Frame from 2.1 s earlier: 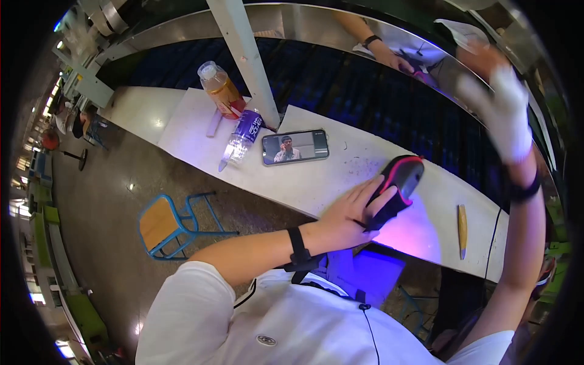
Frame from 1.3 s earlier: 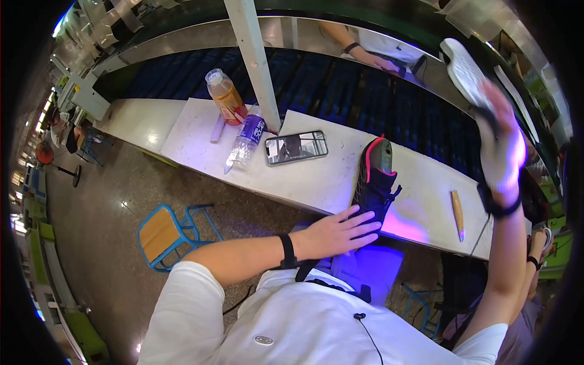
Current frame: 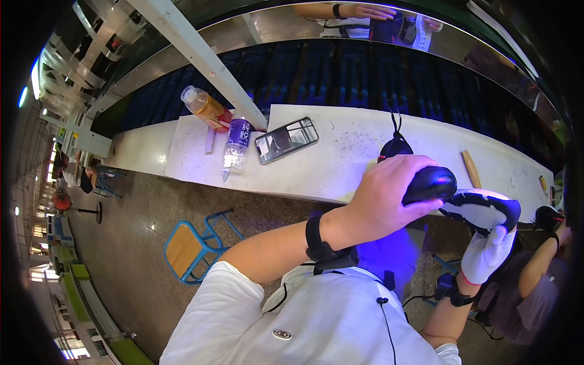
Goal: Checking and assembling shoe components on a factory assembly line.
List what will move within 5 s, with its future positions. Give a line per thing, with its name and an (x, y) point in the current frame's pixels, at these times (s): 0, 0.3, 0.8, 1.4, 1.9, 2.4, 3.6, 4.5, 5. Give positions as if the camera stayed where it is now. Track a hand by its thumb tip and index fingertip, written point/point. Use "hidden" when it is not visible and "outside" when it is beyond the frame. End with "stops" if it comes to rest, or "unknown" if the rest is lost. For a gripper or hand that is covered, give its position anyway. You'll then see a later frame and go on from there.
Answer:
black shoe upper with pink trim: (418, 177) (412, 182) (409, 188) (404, 194) (404, 206) (402, 215) (356, 206) (335, 200) (388, 195)
white and black shoe sole: (481, 210) (438, 237) (426, 231) (416, 241) (404, 255) (398, 265) (340, 248) (338, 229) (393, 242)
left hand: (433, 205)/(431, 166) (434, 224)/(417, 203) (406, 239)/(403, 219) (409, 258)/(391, 230) (392, 271)/(375, 243) (386, 283)/(378, 255) (339, 281)/(342, 227) (325, 231)/(303, 190) (367, 241)/(382, 188)
right hand: (504, 232)/(502, 208) (449, 247)/(471, 232) (431, 245)/(448, 225) (417, 256)/(438, 234) (394, 269)/(428, 251) (385, 274)/(422, 259) (354, 251)/(374, 232) (348, 220)/(351, 209) (390, 216)/(414, 209)

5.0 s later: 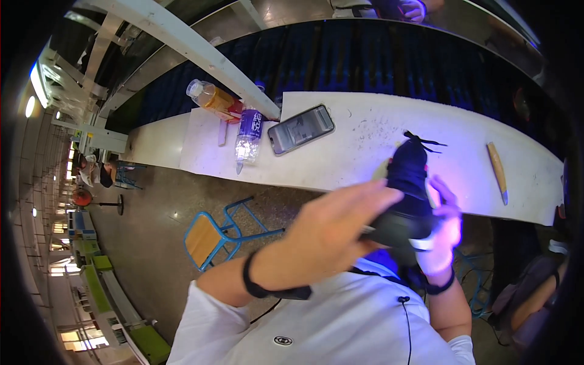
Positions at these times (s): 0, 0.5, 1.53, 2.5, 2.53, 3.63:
black shoe upper with pink trim: (406, 193) (438, 209) (440, 211) (425, 181) (424, 180) (465, 174)
white and black shoe sole: (409, 246) (431, 253) (435, 258) (425, 207) (425, 207) (495, 186)
left hand: (381, 244)/(399, 188) (427, 258)/(423, 235) (442, 279)/(438, 250) (404, 207)/(412, 187) (406, 207)/(413, 187) (447, 217)/(446, 146)
right hand: (408, 214)/(434, 209) (434, 307)/(470, 234) (448, 285)/(473, 261) (434, 227)/(456, 213) (434, 226)/(454, 214) (506, 194)/(478, 137)

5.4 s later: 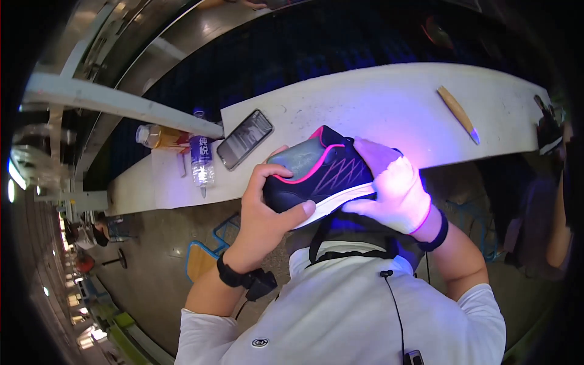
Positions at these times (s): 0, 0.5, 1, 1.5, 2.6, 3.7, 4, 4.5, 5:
black shoe upper with pink trim: (324, 172) outside hidden hidden hidden hidden hidden hidden hidden
white and black shoe sole: (336, 202) (380, 64) hidden hidden hidden hidden hidden hidden hidden
black shoe upper with pink trim: (438, 33) (438, 33) (438, 33) (438, 33) (438, 33) hidden hidden (317, 89) (323, 116)
left hand: (314, 213)/(291, 174) (311, 162)/(282, 112) (330, 157)/(319, 137) (334, 151)/(322, 137) (329, 149)/(321, 135) (337, 155)/(328, 143) (338, 154)/(329, 144) (343, 152)/(307, 112) (359, 146)/(321, 116)
right hand: (354, 206)/(365, 145) (476, 55)/(508, 28) unknown

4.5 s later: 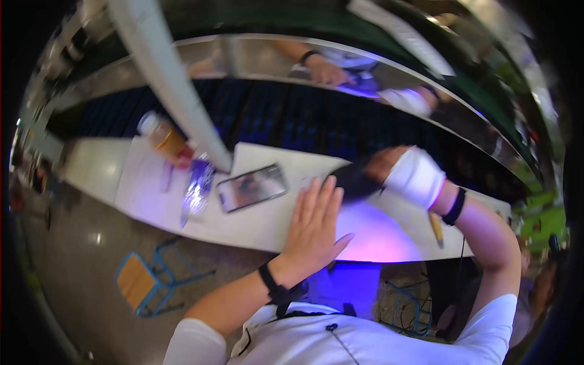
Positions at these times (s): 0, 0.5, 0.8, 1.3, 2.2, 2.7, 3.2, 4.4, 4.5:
black shoe upper with pink trim: (358, 180) (352, 197) (351, 205) (354, 212) (400, 258) (388, 279) (390, 289) (324, 271) (323, 270)
white and black shoe sole: (401, 35) (389, 24) (410, 45) (437, 261) (405, 295) (387, 317) (374, 329) (312, 313) (311, 312)
left hand: (344, 235)/(334, 192) (355, 232)/(337, 196) (355, 233)/(341, 196) (348, 256)/(364, 246) (389, 283)/(392, 279) (380, 335)/(362, 313) (379, 341)/(377, 311) (303, 329)/(303, 303) (298, 329)/(298, 302)
right hand: (384, 171)/(376, 161) (422, 47)/(425, 45) (446, 92)/(454, 78) (467, 268)/(477, 260) (418, 304)/(425, 285) (380, 327)/(405, 310) (363, 332)/(393, 313) (333, 285)/(348, 277) (333, 281)/(348, 275)

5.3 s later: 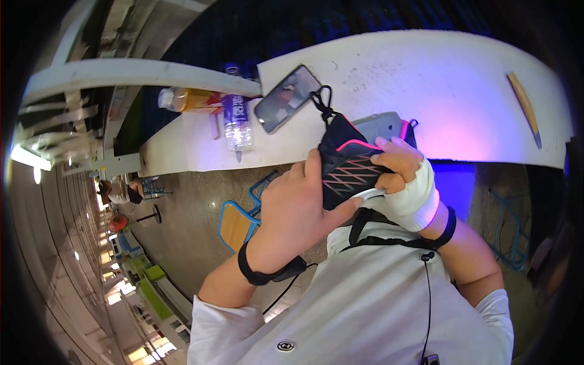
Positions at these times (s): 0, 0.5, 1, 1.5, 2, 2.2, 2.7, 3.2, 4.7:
black shoe upper with pink trim: (358, 160) (463, 169) (458, 180) (474, 181) (453, 139) (454, 141) (470, 138) (420, 113) (432, 159)
white and black shoe sole: (367, 196) (472, 226) (457, 247) (472, 240) (458, 173) (460, 172) (519, 154) (496, 116) (425, 214)
left hand: (350, 205)/(312, 148) (430, 214)/(455, 174) (461, 245)/(446, 229) (464, 233)/(455, 201) (439, 177)/(452, 155) (438, 182)/(448, 148) (478, 196)/(489, 81) (437, 170)/(412, 77) (405, 279)/(434, 149)
right hand: (377, 187)/(384, 183) (465, 299)/(512, 195) (447, 300)/(497, 214) (477, 277)/(513, 234) (471, 197)/(490, 177) (478, 183)/(491, 164) (556, 184)/(510, 75) unknown

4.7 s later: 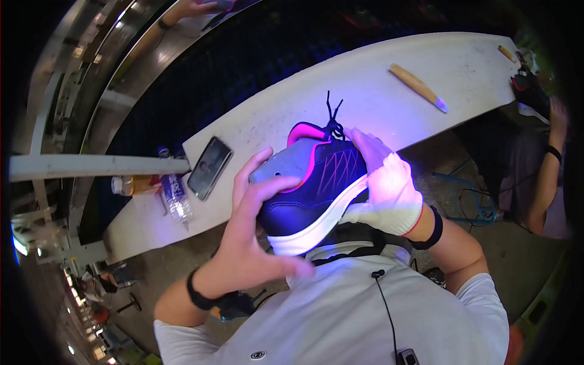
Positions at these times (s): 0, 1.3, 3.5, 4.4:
left hand: (321, 276)/(299, 172) (294, 161)/(275, 143) (232, 187)/(198, 183) (233, 186)/(200, 182)

